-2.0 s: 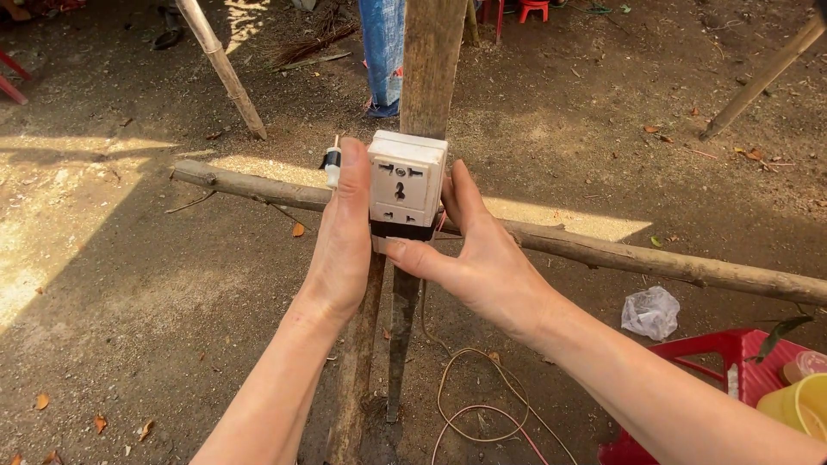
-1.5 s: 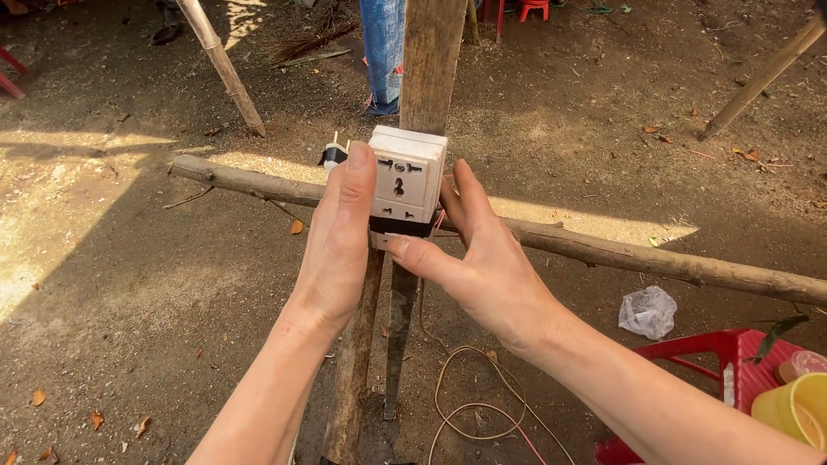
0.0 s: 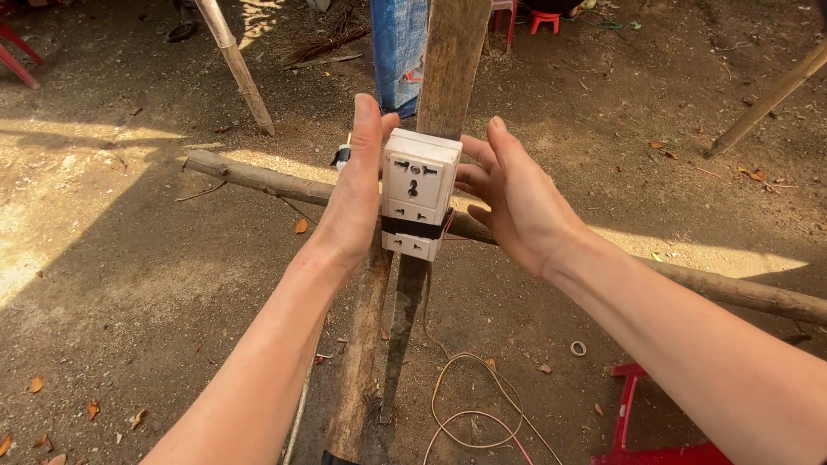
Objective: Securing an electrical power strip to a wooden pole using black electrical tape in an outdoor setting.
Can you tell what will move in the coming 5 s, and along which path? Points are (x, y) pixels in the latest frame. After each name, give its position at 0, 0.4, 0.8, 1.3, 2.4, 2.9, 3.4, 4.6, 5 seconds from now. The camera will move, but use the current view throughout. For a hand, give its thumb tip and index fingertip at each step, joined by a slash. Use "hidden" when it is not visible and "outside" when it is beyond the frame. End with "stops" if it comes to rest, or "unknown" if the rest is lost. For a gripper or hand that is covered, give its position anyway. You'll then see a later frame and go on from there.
left hand: (362, 104)/(399, 114) (342, 116)/(384, 120) (395, 236)/(379, 204) (393, 231)/(388, 218) (394, 231)/(399, 192) (393, 237)/(404, 195) (437, 246)/(407, 194) (458, 221)/(389, 175) (450, 251)/(336, 168)
right hand: (496, 118)/(449, 135) (505, 123)/(473, 140) (430, 267)/(434, 212) (430, 235)/(450, 220) (395, 260)/(452, 197) (383, 275)/(440, 197) (392, 280)/(428, 200) (457, 229)/(457, 201) (461, 246)/(477, 210)

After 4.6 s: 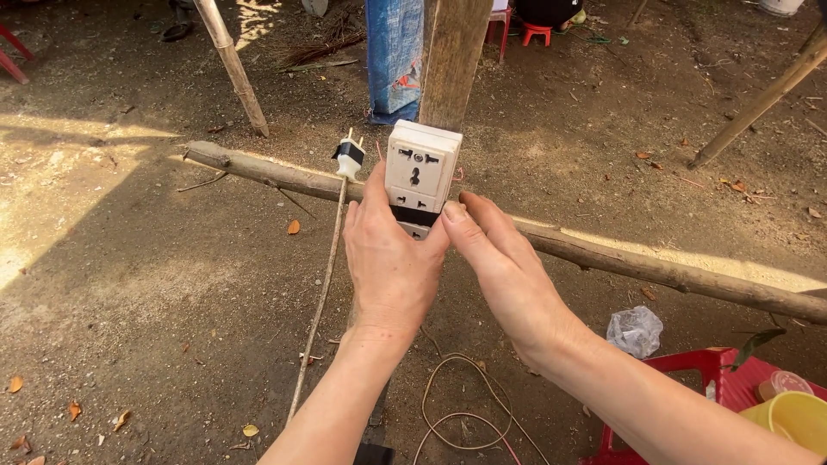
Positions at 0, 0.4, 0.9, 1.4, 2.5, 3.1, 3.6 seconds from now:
strip of black electrical tape: (373, 455) (373, 455) (373, 455) outside (494, 347) (389, 384) outside
left hand: (453, 207)/(387, 163) (446, 230)/(337, 154) (275, 421)/(300, 391) (299, 437)/(334, 435) (344, 308)/(358, 308) (278, 335)/(299, 350) (317, 396)/(334, 411)
right hand: (452, 210)/(452, 189) (456, 226)/(471, 199) (427, 422)/(403, 400) outside (490, 323)/(461, 340) (528, 370)/(503, 366) outside

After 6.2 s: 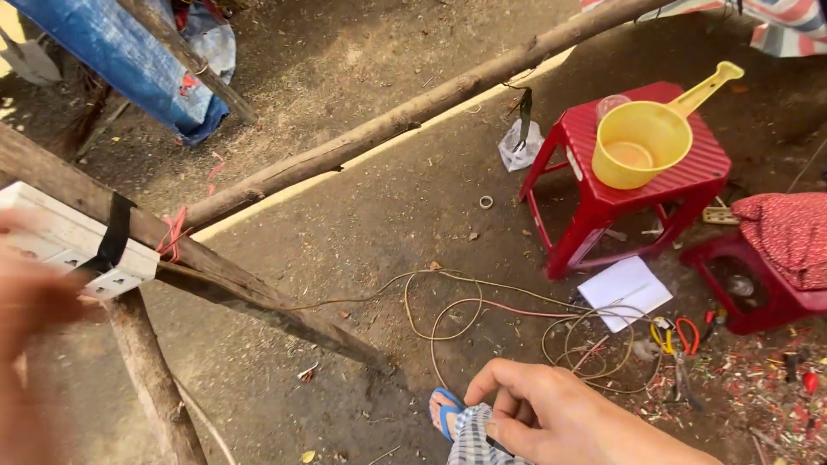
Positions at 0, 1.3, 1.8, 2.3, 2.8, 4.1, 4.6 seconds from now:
strip of black electrical tape: (499, 446) outside outside outside outside outside outside
left hand: (197, 267)/(212, 247) outside outside outside outside outside outside
right hand: (491, 425)/(474, 417) outside outside outside outside outside outside

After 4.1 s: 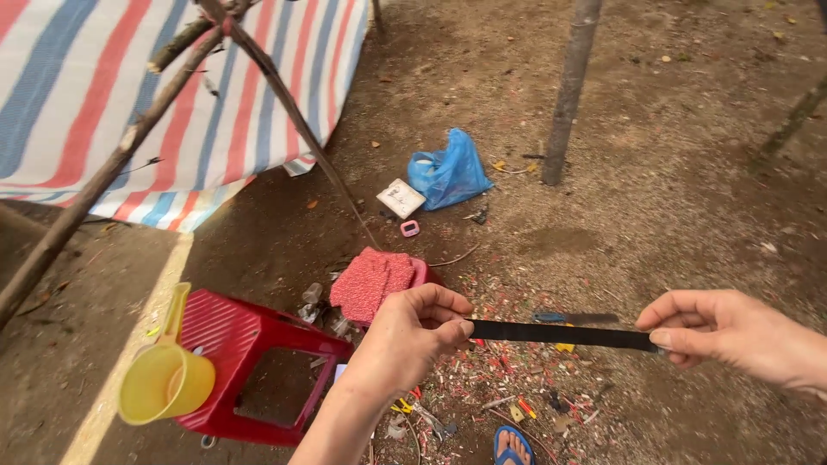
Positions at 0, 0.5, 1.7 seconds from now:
strip of black electrical tape: (560, 335) (374, 452) (488, 362)
left hand: (468, 327)/(469, 318) outside (414, 366)/(427, 360)
right hand: (655, 339)/(640, 333) (456, 386)/(455, 391) (549, 360)/(550, 365)

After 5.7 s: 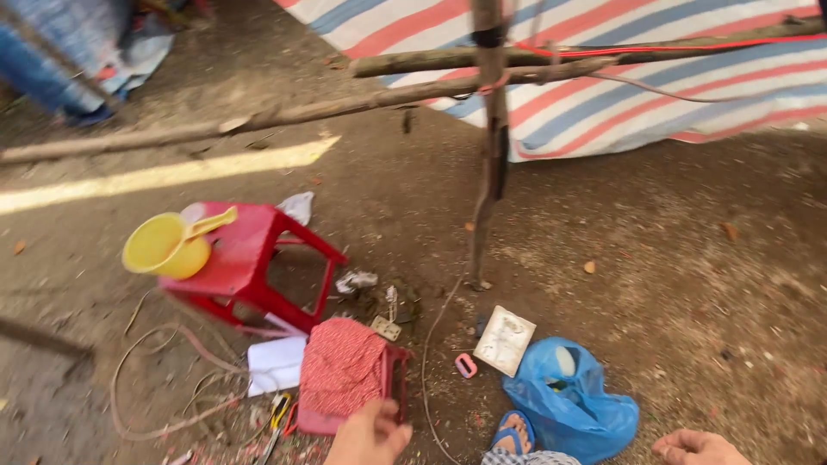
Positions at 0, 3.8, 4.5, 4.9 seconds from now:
left hand: (410, 429)/(397, 411) outside outside outside

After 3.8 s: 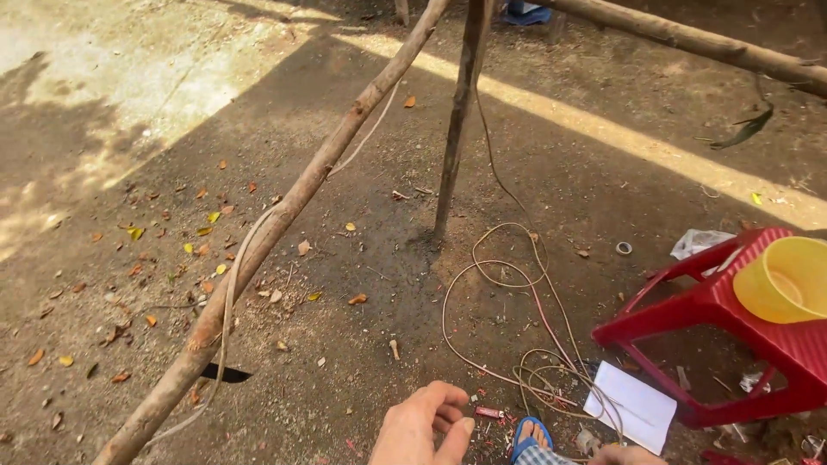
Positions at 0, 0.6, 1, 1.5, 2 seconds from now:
left hand: (469, 424)/(467, 404) (403, 311)/(408, 303) (383, 279)/(392, 270) (426, 226)/(430, 223) (450, 74)/(454, 78)

